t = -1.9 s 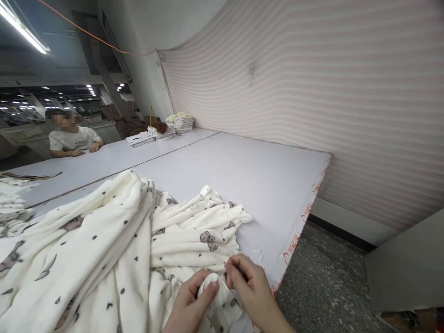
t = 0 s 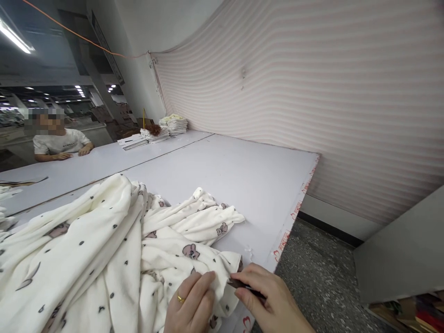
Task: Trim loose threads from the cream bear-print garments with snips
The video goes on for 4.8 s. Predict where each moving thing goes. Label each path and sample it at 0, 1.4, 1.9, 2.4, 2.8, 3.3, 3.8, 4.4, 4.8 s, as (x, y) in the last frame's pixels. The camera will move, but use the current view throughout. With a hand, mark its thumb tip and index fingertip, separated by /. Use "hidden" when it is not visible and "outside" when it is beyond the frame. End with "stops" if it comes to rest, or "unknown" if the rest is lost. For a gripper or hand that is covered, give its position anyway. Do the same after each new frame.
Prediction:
black thread snips: (246, 289) (230, 289) (230, 294) (224, 304) (215, 321) (246, 250) (228, 233) (231, 209) (222, 207)
cream bear-print garment: (186, 274) (174, 273) (170, 280) (160, 294) (154, 300) (148, 310) (180, 233) (186, 212) (179, 212)
left hand: (199, 299)/(215, 295) (212, 285)/(216, 279) (211, 294)/(215, 275) (195, 317)/(200, 301) (189, 323)/(199, 301) (124, 294)/(148, 272) (200, 252)/(201, 230) (197, 222)/(199, 225) (193, 223)/(198, 216)
right hand: (240, 290)/(228, 280) (217, 286)/(212, 281) (218, 290)/(215, 282) (217, 306)/(211, 294) (212, 326)/(206, 304) (237, 247)/(239, 241) (219, 231)/(217, 226) (223, 210)/(217, 196) (218, 208)/(215, 214)

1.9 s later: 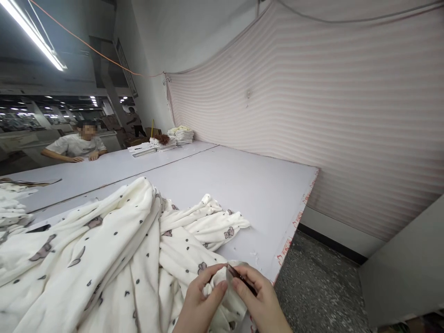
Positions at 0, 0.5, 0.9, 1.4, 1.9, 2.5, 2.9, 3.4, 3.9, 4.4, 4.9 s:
black thread snips: (242, 280) (237, 288) (231, 300) (252, 249) (237, 233) (241, 210) (233, 209) (233, 206) (223, 207) (227, 209) (227, 213)
cream bear-print garment: (191, 266) (184, 276) (179, 282) (175, 289) (194, 231) (203, 211) (196, 211) (197, 211) (195, 206) (197, 209) (197, 213)
left hand: (226, 278)/(227, 266) (215, 292)/(217, 285) (210, 299)/(215, 287) (158, 271)/(172, 260) (214, 247)/(213, 229) (211, 221)/(214, 222) (207, 221)/(213, 215) (209, 220)/(212, 213) (212, 201)/(213, 209) (213, 202)/(214, 214) (216, 208)/(215, 219)
right hand: (232, 275)/(228, 272) (231, 289)/(225, 281) (228, 304)/(222, 287) (245, 246)/(246, 242) (229, 231)/(226, 228) (234, 211)/(228, 200) (229, 209)/(227, 215) (229, 207)/(226, 211) (215, 206)/(214, 204) (219, 211)/(217, 210) (224, 210)/(224, 218)

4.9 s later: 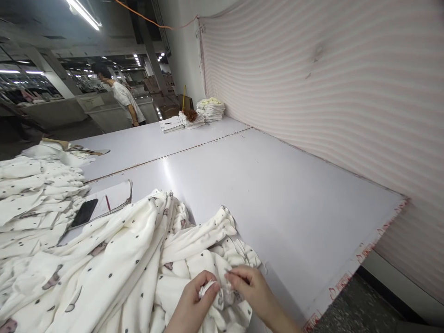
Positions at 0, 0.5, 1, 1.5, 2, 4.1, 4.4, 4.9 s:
black thread snips: (236, 277) (242, 274) (238, 267) (235, 279) (232, 269) (244, 257) (246, 261) (240, 269)
left hand: (219, 282)/(215, 293) (226, 279)/(230, 268) (217, 277)/(212, 291) (216, 283)/(214, 295) (211, 277)/(204, 290) unknown
right hand: (231, 271)/(230, 282) (235, 272)/(231, 274) (235, 271)/(230, 265) (230, 282)/(223, 282) (226, 271)/(227, 278) (252, 260)/(240, 250) (242, 261)/(239, 265) (242, 272)/(234, 264)

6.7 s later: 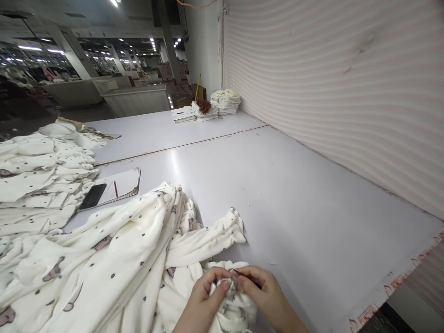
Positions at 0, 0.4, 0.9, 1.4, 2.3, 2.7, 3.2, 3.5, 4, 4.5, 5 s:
black thread snips: (243, 277) (250, 283) (248, 230) (246, 245) (249, 243) (248, 242) (233, 245) (240, 240) (237, 243) (244, 231) (255, 247)
cream bear-print garment: (197, 277) (202, 277) (203, 259) (204, 245) (205, 246) (205, 244) (202, 242) (203, 243) (204, 244) (205, 241) (208, 249)
left hand: (230, 279)/(230, 280) (214, 290)/(220, 302) (227, 278)/(225, 299) (231, 244)/(230, 246) (224, 254)/(230, 253) (226, 251)/(229, 253) (224, 238)/(227, 246) (227, 242)/(229, 248) (232, 251)/(230, 258) (226, 247)/(223, 237) (227, 258)/(229, 267)
right hand: (237, 280)/(232, 282) (243, 282)/(242, 282) (239, 230)/(241, 229) (237, 242)/(234, 239) (245, 243)/(239, 241) (244, 243)/(238, 240) (228, 245)/(225, 241) (232, 240)/(231, 242) (236, 240)/(235, 251) (237, 229)/(236, 232) (248, 246)/(247, 244)

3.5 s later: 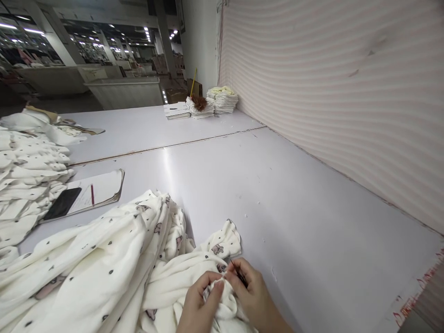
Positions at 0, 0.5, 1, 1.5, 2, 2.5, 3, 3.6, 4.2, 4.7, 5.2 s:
black thread snips: (239, 275) (236, 278) (243, 255) (257, 282) (258, 284) (244, 313) (247, 322) (231, 327) outside outside (246, 331)
cream bear-print garment: (193, 279) (194, 279) (195, 270) (199, 288) (196, 299) (195, 314) (189, 327) (189, 324) (189, 331) stops
left hand: (224, 279)/(226, 284) (230, 290)/(227, 297) (221, 282)/(218, 264) (223, 301)/(225, 315) (212, 285)/(212, 287) outside/(226, 321) (209, 323)/(212, 322) (214, 321)/(212, 324) (216, 325)/(220, 324) (220, 328)/outside (220, 327)/outside
right hand: (230, 275)/(228, 276) (235, 275)/(233, 290) (234, 253)/(233, 256) (250, 281)/(248, 279) (240, 282)/(238, 280) (227, 322)/(234, 321) (233, 324)/(230, 309) (234, 332)/(222, 310) outside/(226, 316) outside/(230, 320) outside/(232, 316)

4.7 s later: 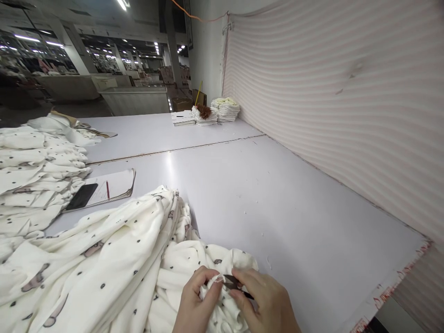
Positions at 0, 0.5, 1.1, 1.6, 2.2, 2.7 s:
black thread snips: (238, 286) (242, 280) (244, 287) (251, 293) (248, 299) (248, 302)
left hand: (223, 276)/(223, 284) (223, 276)/(224, 285) (223, 285)/(224, 293) (215, 298)/(227, 295) (213, 303)/(224, 305) (213, 303)/(220, 306)
right hand: (238, 287)/(230, 275) (238, 282)/(232, 271) (233, 286)/(230, 284) (241, 291)/(234, 287) (240, 303)/(233, 295) (240, 306)/(232, 294)

